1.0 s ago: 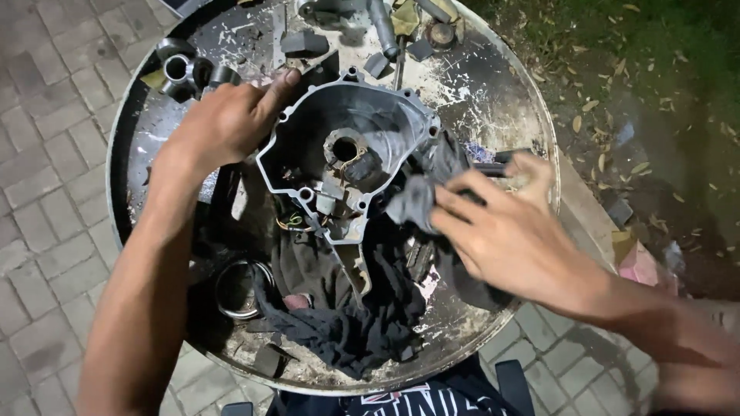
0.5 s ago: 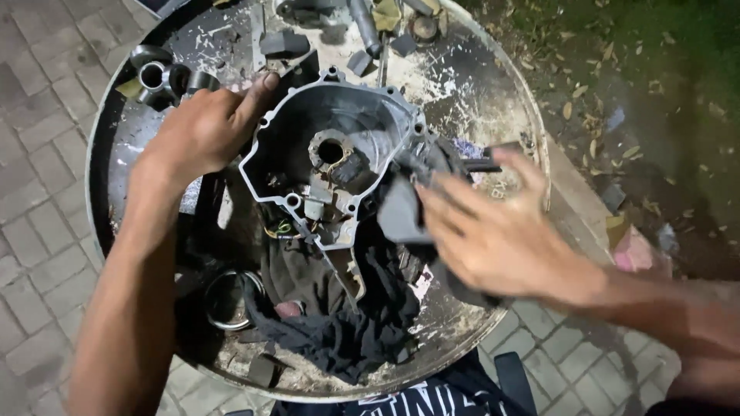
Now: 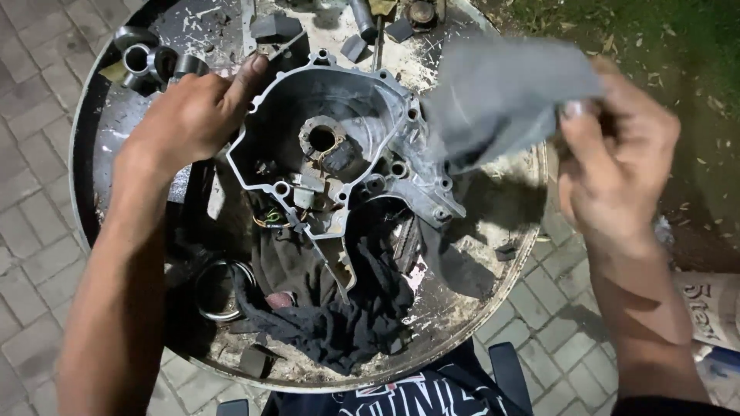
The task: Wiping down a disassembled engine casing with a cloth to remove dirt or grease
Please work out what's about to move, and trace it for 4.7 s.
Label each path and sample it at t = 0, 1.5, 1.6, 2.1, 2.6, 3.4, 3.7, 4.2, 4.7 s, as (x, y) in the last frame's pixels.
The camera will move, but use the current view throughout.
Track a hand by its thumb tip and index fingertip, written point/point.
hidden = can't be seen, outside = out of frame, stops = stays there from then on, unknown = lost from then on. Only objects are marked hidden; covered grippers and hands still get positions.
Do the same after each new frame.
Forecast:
grey wiping cloth: (506, 98) (405, 163) (405, 163) (408, 172) (403, 112) (409, 91) (383, 86) (356, 68) (337, 50)
left hand: (261, 71)/(217, 134) (251, 73)/(215, 136) (250, 72)/(217, 136) (251, 69)/(215, 132) (252, 72)/(234, 142) (249, 64)/(220, 131) (255, 74)/(232, 144) (253, 72)/(237, 141) (254, 62)/(248, 121)
right hand: (574, 106)/(553, 84) (383, 250)/(410, 153) (384, 248)/(415, 153) (439, 213)/(424, 198) (420, 135)/(432, 156) (437, 93)/(433, 82) (403, 73)/(379, 60) (325, 47)/(350, 73) (323, 63)/(355, 68)

